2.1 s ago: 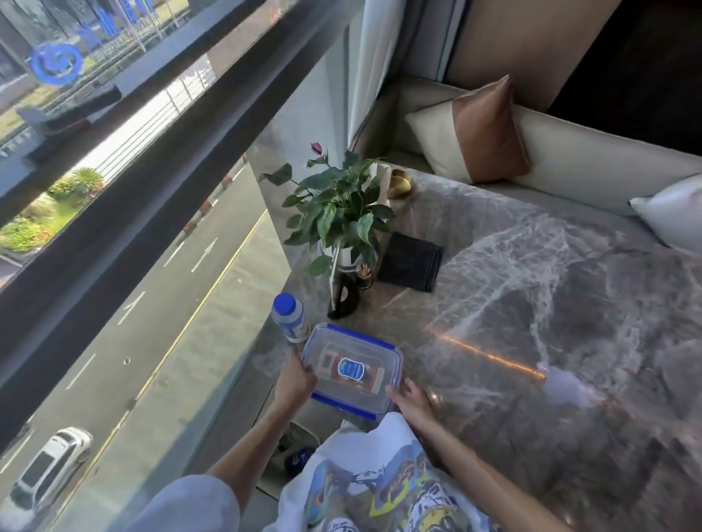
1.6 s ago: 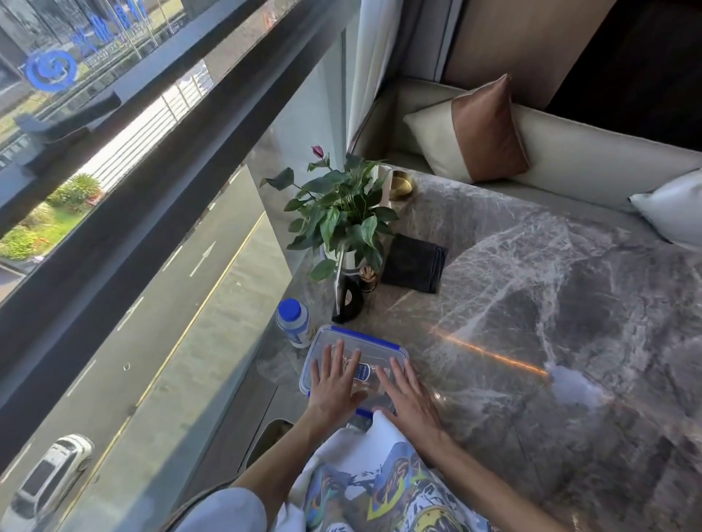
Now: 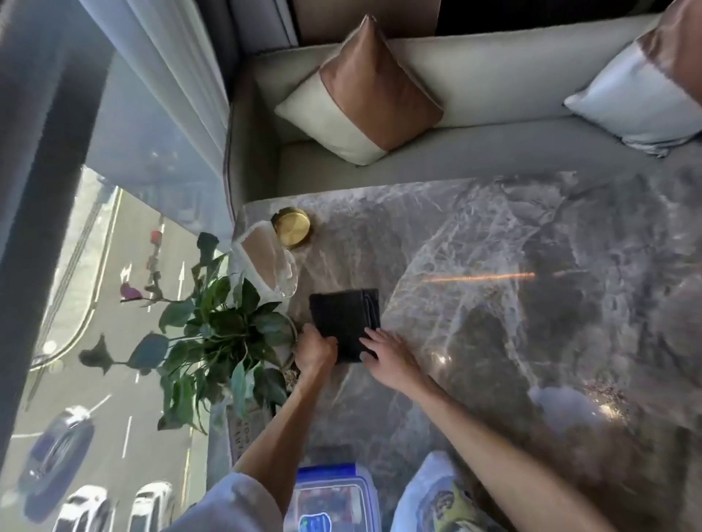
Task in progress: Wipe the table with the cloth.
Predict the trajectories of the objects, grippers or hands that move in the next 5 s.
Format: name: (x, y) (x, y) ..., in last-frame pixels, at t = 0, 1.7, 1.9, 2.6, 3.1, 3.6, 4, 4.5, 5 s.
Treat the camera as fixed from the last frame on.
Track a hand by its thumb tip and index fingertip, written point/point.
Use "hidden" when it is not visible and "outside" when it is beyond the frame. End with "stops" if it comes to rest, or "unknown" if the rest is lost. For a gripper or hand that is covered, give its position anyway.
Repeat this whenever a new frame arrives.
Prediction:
dark folded cloth: (346, 324) outside outside outside (591, 406) (571, 407) (554, 415) (536, 402) (544, 363)
left hand: (330, 339)/(316, 338) outside/(633, 517) outside (479, 480)/(451, 458) stops
right hand: (364, 351)/(360, 334) outside outside (673, 400)/(671, 380) (551, 396)/(576, 382) (526, 392)/(552, 382) (497, 396)/(532, 375) (495, 402)/(508, 373) (505, 364)/(514, 336)

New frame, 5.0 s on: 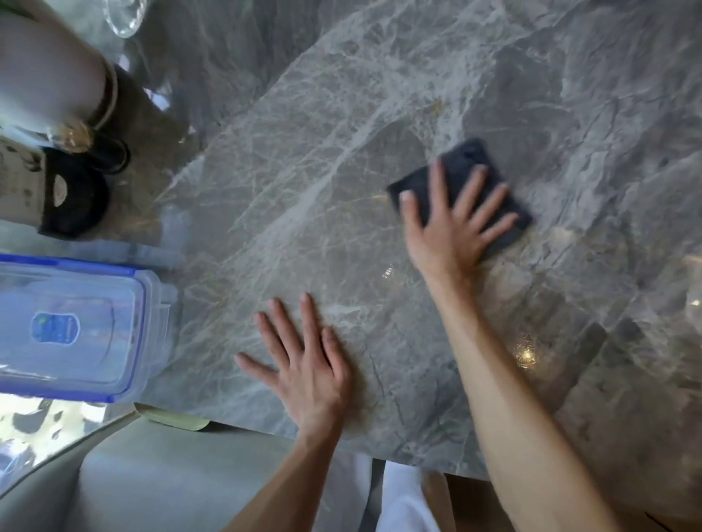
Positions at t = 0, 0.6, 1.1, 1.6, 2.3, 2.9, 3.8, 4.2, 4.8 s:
dark folded cloth: (460, 204) (466, 190) (579, 286) (579, 359) (568, 219) (482, 156) (549, 187) (581, 229) (472, 360)
right hand: (408, 198)/(435, 169) (418, 186)/(443, 158) (534, 261)/(567, 242) (524, 360)/(550, 329) (518, 202)/(549, 179) (433, 154)/(457, 125) (494, 193)/(508, 161) (538, 241)/(545, 207) (468, 396)/(443, 370)

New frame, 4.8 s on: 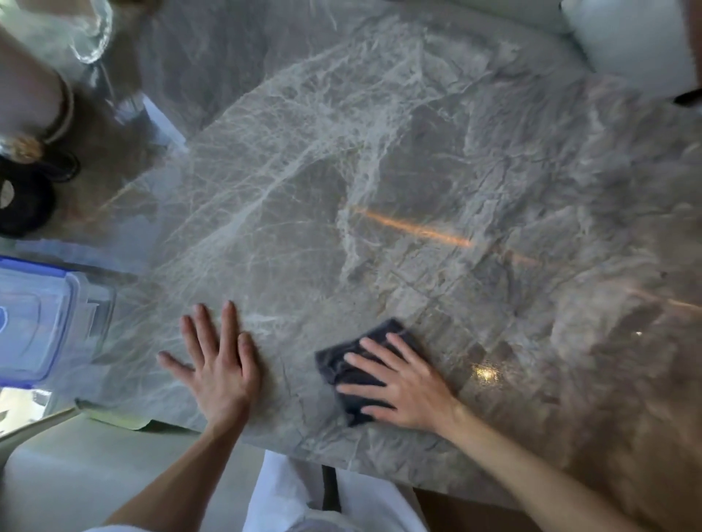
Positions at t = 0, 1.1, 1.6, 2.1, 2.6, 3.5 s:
dark folded cloth: (370, 371) (312, 343) (154, 261) (108, 132) (123, 107) (136, 117)
left hand: (239, 338)/(222, 307) (162, 344)/(177, 312) (91, 229)/(114, 204) (38, 114)/(60, 106) (82, 145)/(99, 142) (93, 143)/(99, 146)
right hand: (363, 402)/(343, 378) (357, 256)/(290, 287) unknown

